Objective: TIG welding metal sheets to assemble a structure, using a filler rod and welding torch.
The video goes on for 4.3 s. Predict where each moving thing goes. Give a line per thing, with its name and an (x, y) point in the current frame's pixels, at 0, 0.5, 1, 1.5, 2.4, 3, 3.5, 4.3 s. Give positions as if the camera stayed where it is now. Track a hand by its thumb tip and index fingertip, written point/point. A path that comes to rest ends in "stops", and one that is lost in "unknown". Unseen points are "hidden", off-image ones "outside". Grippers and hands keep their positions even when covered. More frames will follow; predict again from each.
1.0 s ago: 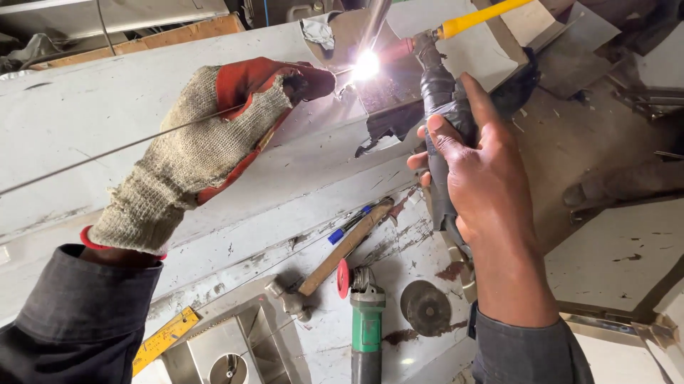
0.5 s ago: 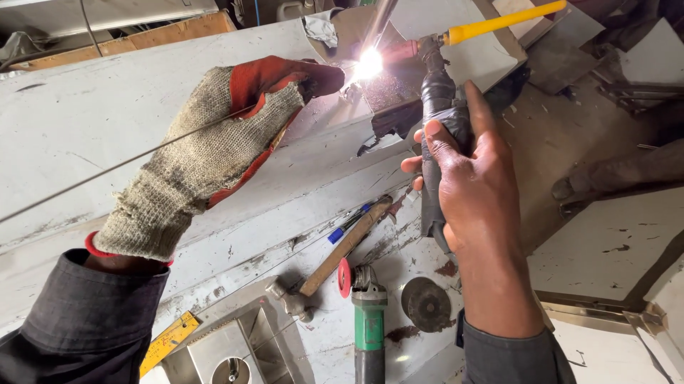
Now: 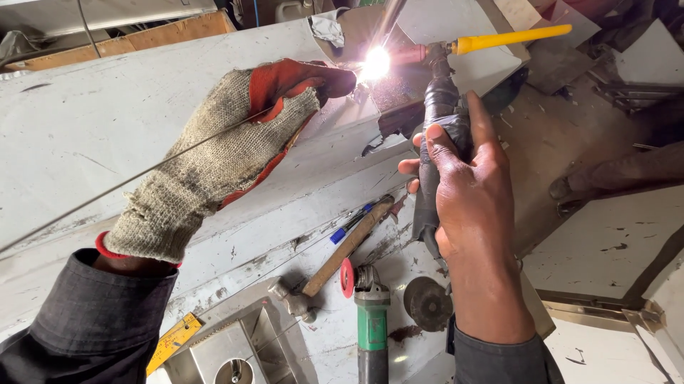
TIG welding torch with yellow cap: (444, 109) (435, 110) (428, 111) (422, 116) (411, 120) (407, 121) (402, 121) (398, 120)
thin metal filler rod: (176, 156) (165, 166) (159, 176) (153, 170) (149, 153) (149, 158) (146, 158) (142, 165)
left hand: (314, 90)/(346, 76) (306, 88)/(345, 83) (309, 91)/(341, 77) (296, 81)/(328, 89) (308, 78)/(336, 74) (306, 78)/(336, 71) stops
right hand: (435, 131)/(468, 92) (427, 131)/(464, 95) (412, 135)/(460, 98) (404, 145)/(453, 108) (387, 143)/(446, 113) (383, 143)/(442, 116) (377, 144)/(440, 113) (372, 143)/(435, 116)

